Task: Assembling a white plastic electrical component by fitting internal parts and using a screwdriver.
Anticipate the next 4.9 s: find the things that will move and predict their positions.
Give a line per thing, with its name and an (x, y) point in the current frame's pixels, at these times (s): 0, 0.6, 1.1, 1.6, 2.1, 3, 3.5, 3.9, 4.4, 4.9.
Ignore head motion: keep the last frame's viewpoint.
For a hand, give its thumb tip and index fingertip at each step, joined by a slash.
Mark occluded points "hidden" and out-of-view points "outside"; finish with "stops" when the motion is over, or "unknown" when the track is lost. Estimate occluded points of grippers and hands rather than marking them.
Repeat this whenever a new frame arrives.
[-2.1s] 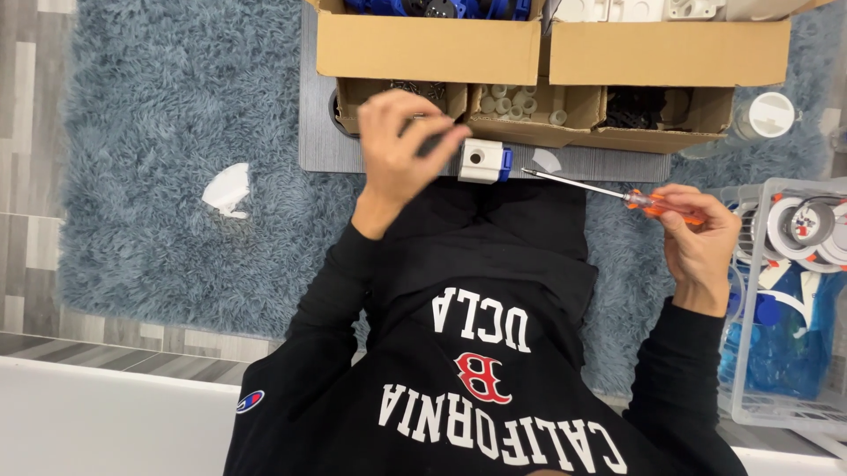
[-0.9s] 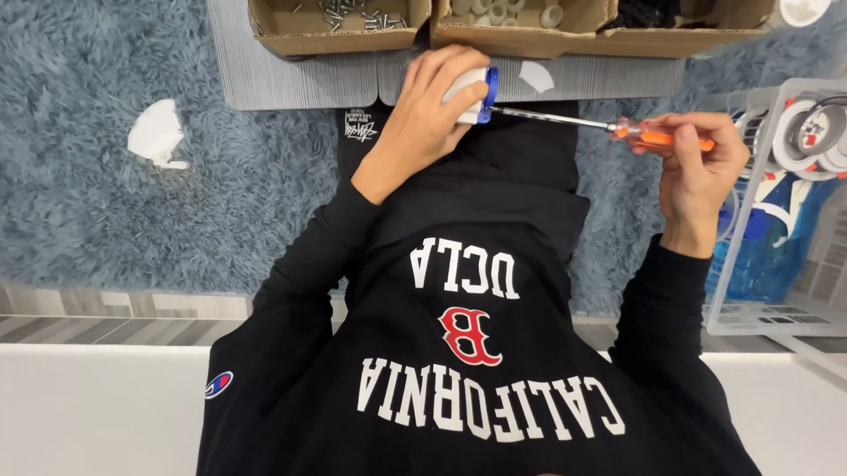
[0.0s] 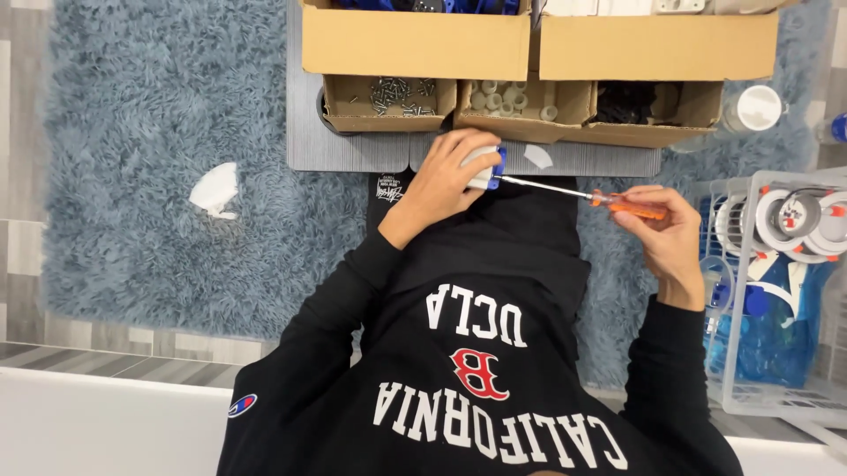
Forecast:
left hand: (480, 181)/(498, 158) (495, 184)/(498, 162) (493, 181)/(499, 163) (492, 184)/(497, 163) (490, 186)/(497, 163) (489, 184)/(496, 163) (489, 182)/(495, 161) (489, 184)/(495, 162) (489, 182)/(496, 162) (504, 178)/(510, 164)
right hand: (622, 218)/(635, 202) (625, 214)/(632, 200) (626, 213)/(632, 204) (625, 207)/(628, 208) (627, 204)/(618, 208) (626, 219)/(643, 197) (627, 211)/(635, 200) (627, 199)/(623, 192) (625, 200)/(620, 185) (633, 208)/(633, 193)

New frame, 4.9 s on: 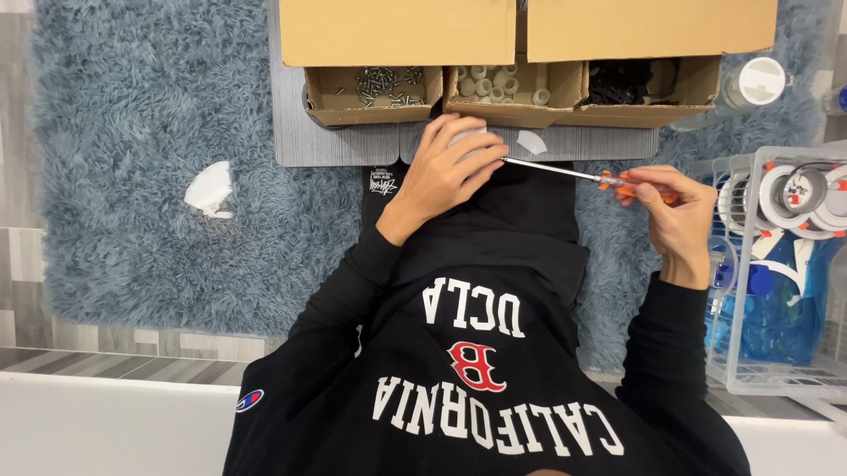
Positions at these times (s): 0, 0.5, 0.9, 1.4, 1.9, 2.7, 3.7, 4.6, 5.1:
orange-handled screwdriver: (601, 180) (616, 180) (621, 172) (620, 182) (612, 186) (596, 189) (587, 189) stops
left hand: (499, 162)/(505, 147) (420, 101)/(439, 88) (459, 147)/(465, 132) (486, 182)/(483, 122) (475, 172)/(487, 141) (488, 175)/(490, 157) (481, 178)/(495, 160) (480, 174)/(493, 159) (482, 171)/(495, 156)
right hand: (634, 187)/(634, 172) (658, 191)/(655, 175) (667, 202)/(669, 177) (685, 189)/(688, 184) (680, 191)/(682, 188) (659, 187)/(660, 183) (620, 211)/(640, 193) (624, 182)/(621, 186) (634, 172)/(617, 174)

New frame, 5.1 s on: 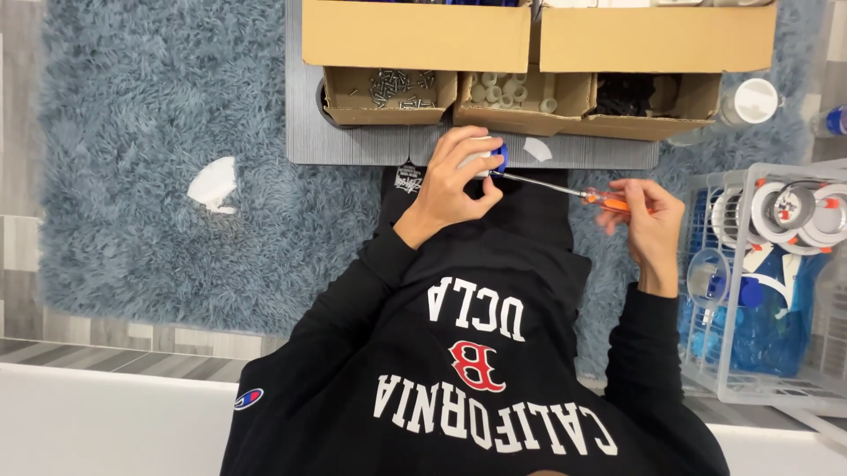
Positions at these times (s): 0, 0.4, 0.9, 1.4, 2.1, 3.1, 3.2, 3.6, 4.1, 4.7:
orange-handled screwdriver: (582, 194) (586, 192) (589, 193) (593, 194) (605, 196) (616, 194) (615, 195) (617, 192) (609, 192) (607, 189)
left hand: (489, 173)/(503, 159) (488, 174)/(499, 161) (490, 177)/(503, 163) (489, 178)/(501, 167) (495, 172)/(499, 164) (437, 109)/(445, 104) (422, 100)/(430, 94) (435, 111)/(441, 107) (501, 184)/(491, 131) (488, 177)/(494, 144)
right hand: (635, 182)/(618, 183) (615, 206)/(631, 180) (621, 207)/(638, 186) (631, 196)/(635, 188) (639, 212)/(651, 201) (661, 216)/(673, 203) (660, 216)/(672, 203) (664, 216)/(675, 202) (641, 223)/(664, 202) (674, 194)/(676, 190)

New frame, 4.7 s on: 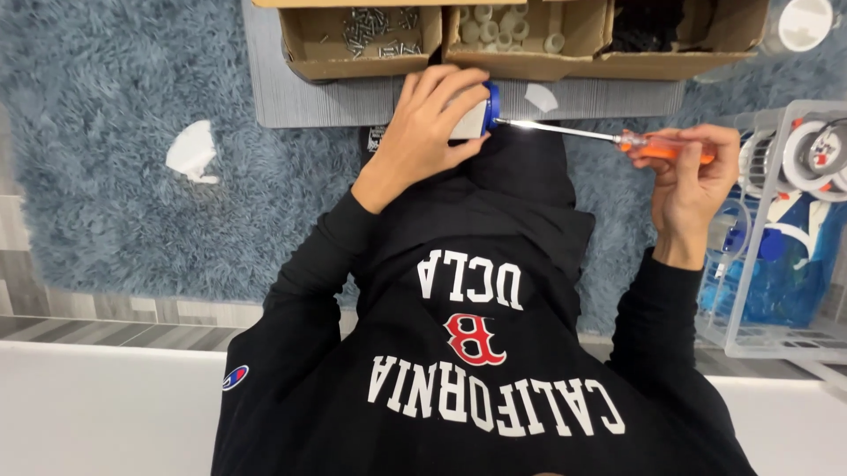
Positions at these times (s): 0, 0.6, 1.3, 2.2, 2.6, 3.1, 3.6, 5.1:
orange-handled screwdriver: (615, 139) (605, 139) (599, 135) (588, 141) (589, 137) (588, 133) (587, 130) (615, 142)
left hand: (482, 131)/(486, 92) (482, 134)/(486, 107) (484, 126)/(490, 108) (480, 129)/(493, 113) (479, 128)/(493, 111) (481, 120)/(498, 106) (478, 121)/(494, 111) (493, 124)/(493, 117)
right hand: (692, 141)/(694, 136) (680, 140)/(680, 135) (673, 131)/(674, 128) (650, 131)/(630, 118) (636, 138)/(641, 127) (648, 114)/(633, 116) (641, 119)/(630, 111) (662, 137)/(656, 137)

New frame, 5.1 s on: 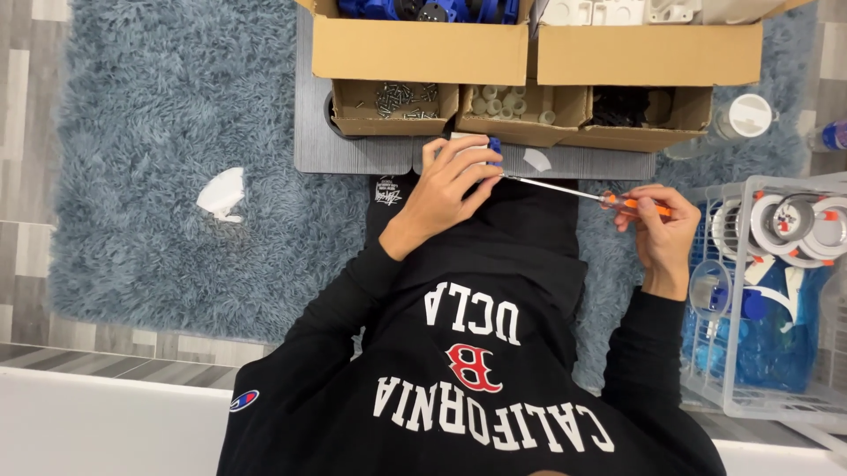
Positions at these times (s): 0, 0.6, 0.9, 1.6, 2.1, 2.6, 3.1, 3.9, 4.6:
orange-handled screwdriver: (601, 198) (495, 240) (474, 239) (477, 234) (476, 230) (476, 230) (476, 230) (476, 230) (487, 238)
blue socket cover with black terminal block: (495, 153) (486, 160) (486, 160) (509, 170) (521, 216) (520, 216) (471, 176) (454, 168) (426, 167)
black rubber gasket: hidden hidden hidden hidden hidden (536, 218) (647, 163) hidden hidden
small metal screw: (503, 175) (392, 88) hidden hidden hidden hidden hidden hidden hidden
left hand: (496, 178)/(497, 172) (397, 91)/(388, 102) (457, 144)/(447, 149) (517, 193)/(525, 170) (529, 245)/(547, 204) (525, 246)/(535, 209) (478, 203)/(468, 166) (435, 166)/(447, 143) (394, 149)/(432, 141)
right hand: (641, 198)/(637, 198) (521, 250)/(520, 237) (501, 256)/(498, 238) (504, 225)/(504, 216) (540, 212)/(537, 193) (545, 207)/(541, 203) (655, 161)/(653, 159) (638, 159)/(639, 155) (507, 255)/(504, 241)

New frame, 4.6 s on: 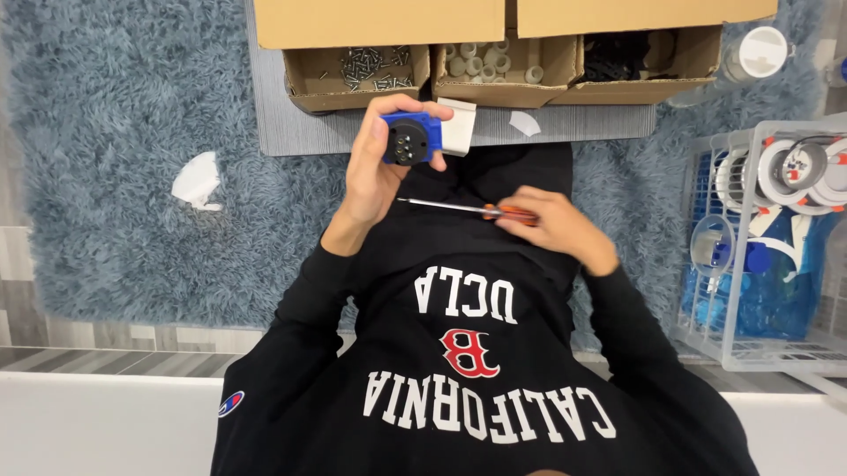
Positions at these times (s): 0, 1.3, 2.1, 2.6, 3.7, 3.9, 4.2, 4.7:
orange-handled screwdriver: (482, 210) (548, 185) (518, 203) (515, 203) (514, 190) (514, 190) (515, 190) (505, 199)
left hand: (372, 120)/(413, 107) (412, 120)/(439, 122) (419, 122)/(433, 129) (418, 130)/(427, 131) (417, 102)/(426, 109) stops
right hand: (504, 225)/(500, 210) (574, 192)/(589, 181) (533, 218)/(536, 196) (536, 224)/(538, 205) (533, 211)/(542, 188) (532, 212)/(542, 188) (530, 200)/(541, 184) (525, 216)/(527, 201)

